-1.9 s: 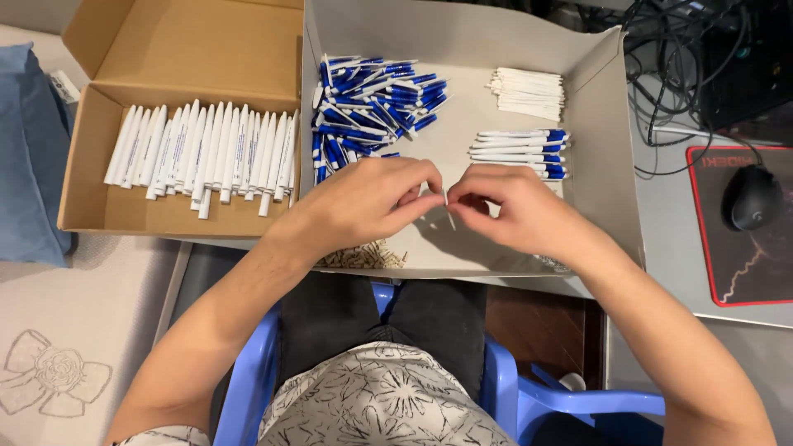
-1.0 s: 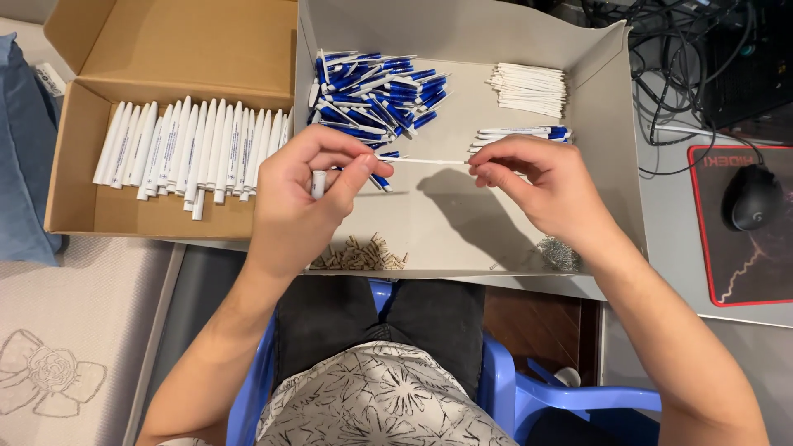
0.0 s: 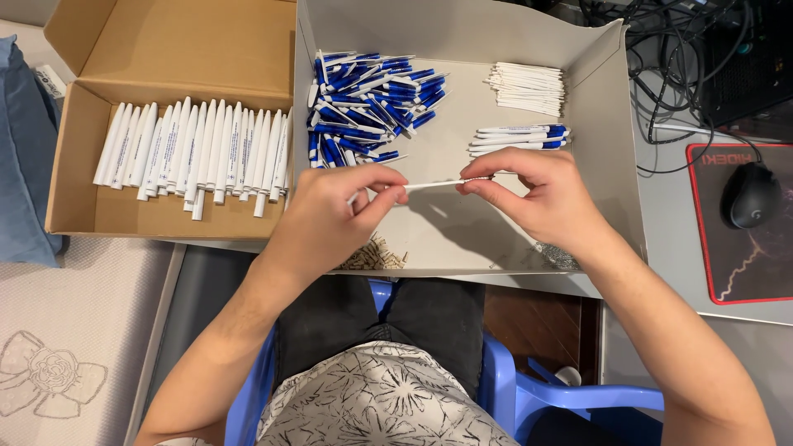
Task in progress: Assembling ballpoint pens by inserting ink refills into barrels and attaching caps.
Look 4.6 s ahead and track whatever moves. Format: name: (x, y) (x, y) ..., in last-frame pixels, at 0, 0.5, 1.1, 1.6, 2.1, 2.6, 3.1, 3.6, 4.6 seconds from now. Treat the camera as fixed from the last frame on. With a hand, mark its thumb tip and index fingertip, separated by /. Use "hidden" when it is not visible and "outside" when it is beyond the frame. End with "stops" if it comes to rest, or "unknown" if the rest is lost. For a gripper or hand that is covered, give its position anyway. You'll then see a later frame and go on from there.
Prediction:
white pen barrel: (352, 198) (374, 217) (375, 216) (376, 215) (379, 209) (382, 204) (386, 199) (393, 208) (366, 159)
thin white ink refill: (436, 183) (441, 202) (442, 188) (444, 198) (454, 200) (468, 179) (448, 175) (440, 188) hidden
small metal spring: (463, 182) (471, 181) (482, 179) (486, 187) (491, 196) (459, 186) (432, 178) hidden hidden
left hand: (391, 191)/(403, 191) (398, 208)/(413, 219) (397, 196)/(411, 206) (402, 201)/(415, 214) (415, 209)/(429, 213) (376, 221)/(439, 171) (406, 202)/(401, 188) (409, 211)/(411, 199) (364, 170)/(384, 144)
right hand: (466, 182)/(465, 176) (467, 193)/(459, 186) (468, 189)/(463, 178) (466, 189)/(472, 202) (463, 201)/(454, 201) (473, 185)/(471, 187) (472, 167)/(454, 171) (453, 182)/(448, 183) (398, 195)/(406, 192)

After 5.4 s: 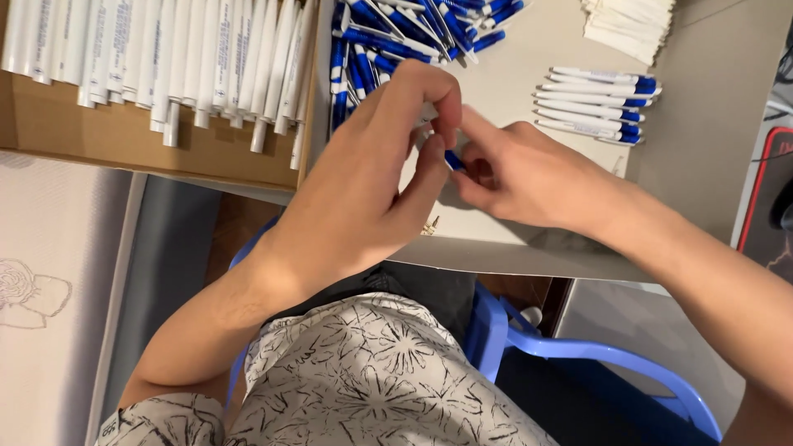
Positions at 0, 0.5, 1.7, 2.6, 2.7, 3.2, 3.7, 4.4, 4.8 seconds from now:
white pen barrel: (423, 131) (426, 114) (534, 135) (482, 80) (486, 88) (497, 111) (493, 119) (489, 133) (486, 134)
blue pen cap with white clip: (454, 161) (400, 164) (571, 150) (594, 90) (575, 102) (547, 131) stops
small beige click insert: hidden hidden (547, 152) (557, 85) (561, 95) hidden hidden hidden hidden
left hand: (431, 149)/(448, 130) (436, 140)/(448, 130) (543, 183)/(589, 148) (550, 87)/(548, 89) (556, 88)/(557, 90) (548, 120)/(557, 116) (550, 132)/(545, 136) (540, 136)/(548, 146) (536, 140)/(544, 146)
right hand: (459, 182)/(439, 136) (428, 193)/(434, 194) (555, 164)/(560, 161) (583, 128)/(565, 92) (577, 137)/(550, 115) (561, 153)/(530, 157) (558, 153)/(531, 155) (554, 147)/(526, 152) (553, 152)/(524, 152)

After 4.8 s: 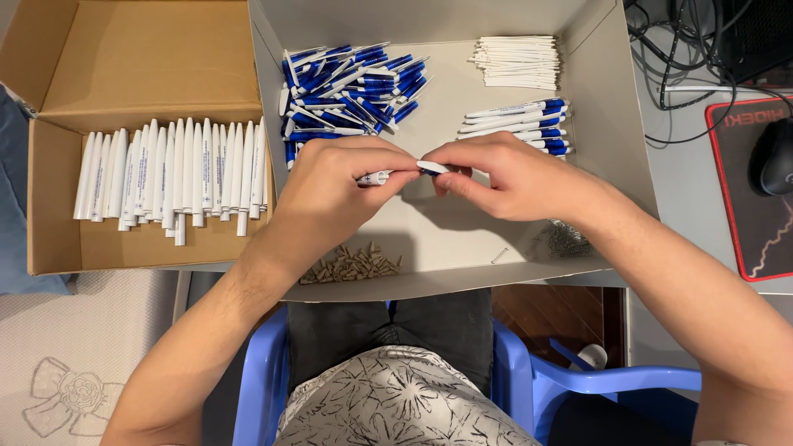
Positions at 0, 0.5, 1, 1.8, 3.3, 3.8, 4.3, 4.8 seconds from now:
white pen barrel: (373, 178) (387, 154) (398, 174) (395, 181) (401, 191) (402, 194) stops
blue pen cap with white clip: (432, 168) (446, 148) (439, 159) (438, 171) (439, 185) (443, 185) stops
left hand: (413, 173)/(421, 176) (397, 173)/(418, 131) (409, 184)/(433, 159) (415, 189)/(425, 169) (421, 205)/(430, 183) (425, 213)/(428, 184) (425, 207)/(426, 195) (423, 215)/(430, 188)
right hand: (440, 178)/(426, 184) (451, 156)/(441, 145) (445, 169)/(429, 155) (446, 171)/(440, 170) (446, 188)/(449, 185) (441, 199)/(441, 182) (444, 196)/(455, 188) (443, 200)/(451, 185)

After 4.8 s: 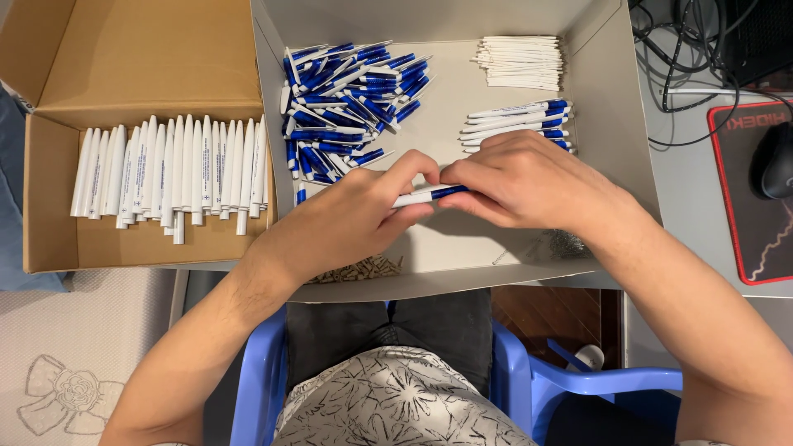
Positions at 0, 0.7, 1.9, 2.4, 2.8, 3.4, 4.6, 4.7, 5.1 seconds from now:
white pen barrel: (408, 198) (405, 191) (414, 195) (404, 219) (397, 221) (401, 216) (397, 223) stops
blue pen cap with white clip: (449, 191) (450, 182) (460, 197) (444, 216) (444, 219) (447, 211) (447, 217) (447, 211) (447, 220)
left hand: (426, 215)/(433, 188) (430, 213)/(431, 181) (413, 206)/(401, 210) (398, 228)/(403, 207) (389, 232)/(403, 222) (385, 230)/(403, 210) (384, 234)/(404, 212) (383, 229)/(405, 213) (384, 236)/(406, 215)
right hand: (446, 201)/(454, 186) (449, 187)/(448, 173) (455, 201)/(469, 194) (444, 230)/(448, 209) (442, 231)/(444, 213) (449, 217)/(452, 204) (453, 218)/(461, 223) (445, 224)/(447, 203) (453, 219)/(462, 225)

